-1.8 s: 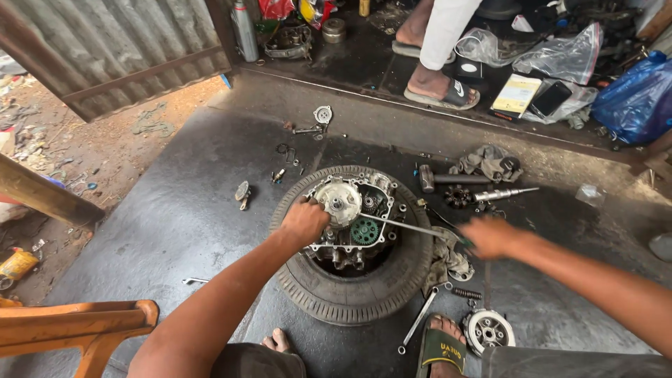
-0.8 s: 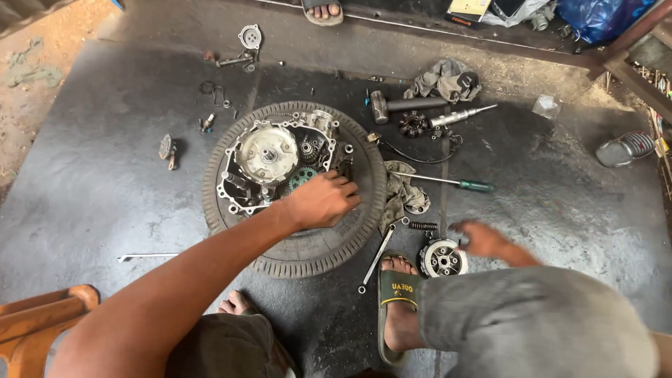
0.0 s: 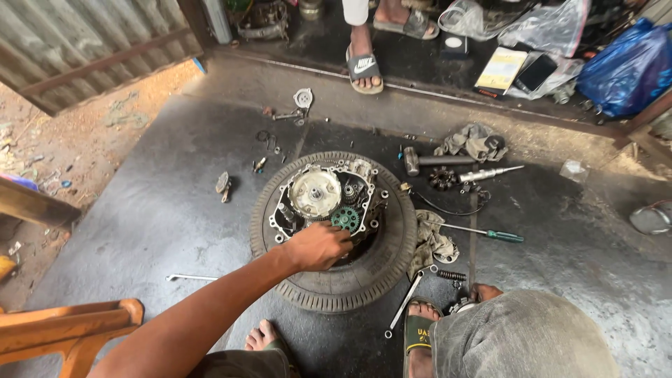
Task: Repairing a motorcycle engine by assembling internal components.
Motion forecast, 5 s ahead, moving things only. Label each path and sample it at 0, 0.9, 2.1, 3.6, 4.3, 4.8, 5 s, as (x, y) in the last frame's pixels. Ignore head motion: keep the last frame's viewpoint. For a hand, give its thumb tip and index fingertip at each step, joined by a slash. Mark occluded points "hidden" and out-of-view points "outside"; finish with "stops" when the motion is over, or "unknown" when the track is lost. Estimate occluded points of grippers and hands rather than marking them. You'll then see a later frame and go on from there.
round clutch hub and plate assembly: (463, 307) (359, 216) (328, 205) (330, 211) (313, 217) (322, 232) (325, 237)
left hand: (338, 254)/(342, 249) (324, 163)/(357, 156) (294, 165)/(341, 162) (331, 171)/(337, 119) (315, 152)/(340, 117) (339, 184)/(346, 137) (365, 238)/(343, 139)
right hand: (474, 312)/(471, 297) (371, 203)/(370, 179) (356, 249)/(334, 150) (373, 227)/(362, 144) (359, 254)/(357, 143) (374, 254)/(356, 166) (376, 262)/(356, 155)

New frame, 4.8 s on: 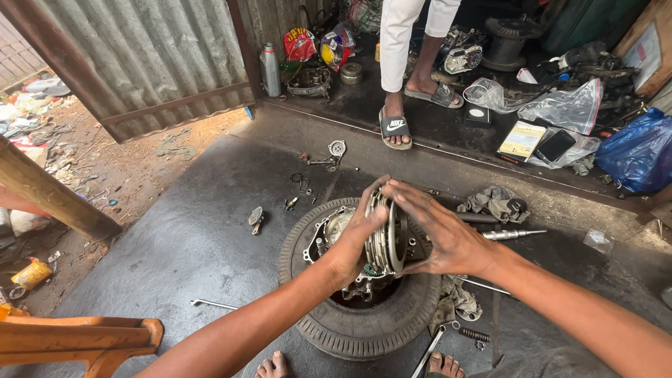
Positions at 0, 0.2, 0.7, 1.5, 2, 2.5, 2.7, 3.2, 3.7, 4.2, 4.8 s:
round clutch hub and plate assembly: (385, 233) (387, 236) (387, 232) (385, 235) (387, 229) (396, 227) (400, 227) (393, 227) (396, 229) (416, 234) (437, 309)
left hand: (383, 212)/(383, 178) (401, 259)/(380, 180) (405, 252)/(381, 177) (400, 246)/(375, 193) (384, 218)/(384, 183) (388, 228)/(380, 184) (405, 243)/(377, 190) (407, 248)/(382, 188) (403, 248)/(387, 190) (426, 250)/(408, 204) (427, 310)/(433, 295)
right hand: (403, 282)/(396, 199) (404, 289)/(396, 190) (402, 284)/(395, 192) (392, 290)/(389, 192) (401, 280)/(391, 186) (408, 272)/(402, 187) (417, 262)/(405, 187) (410, 266)/(403, 188) (412, 273)/(400, 190) (435, 273)/(417, 199) (457, 334)/(427, 286)

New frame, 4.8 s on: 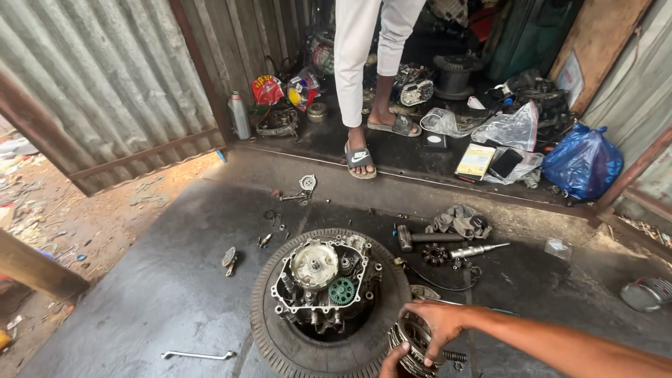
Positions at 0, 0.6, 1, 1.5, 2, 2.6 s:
round clutch hub and plate assembly: (415, 341) (414, 342) (414, 343) (417, 346) (451, 341) (456, 342)
silver clutch pressure plate: hidden hidden hidden (404, 368) outside outside
left hand: (405, 343)/(412, 327) (402, 343)/(412, 328) (402, 345)/(411, 334) (406, 353)/(412, 351) outside/(404, 359) outside/(420, 359)
right hand: (433, 365)/(403, 317) (430, 363)/(401, 316) (434, 362)/(405, 315) (440, 364)/(411, 308) (465, 366)/(437, 306) (474, 370)/(444, 311)

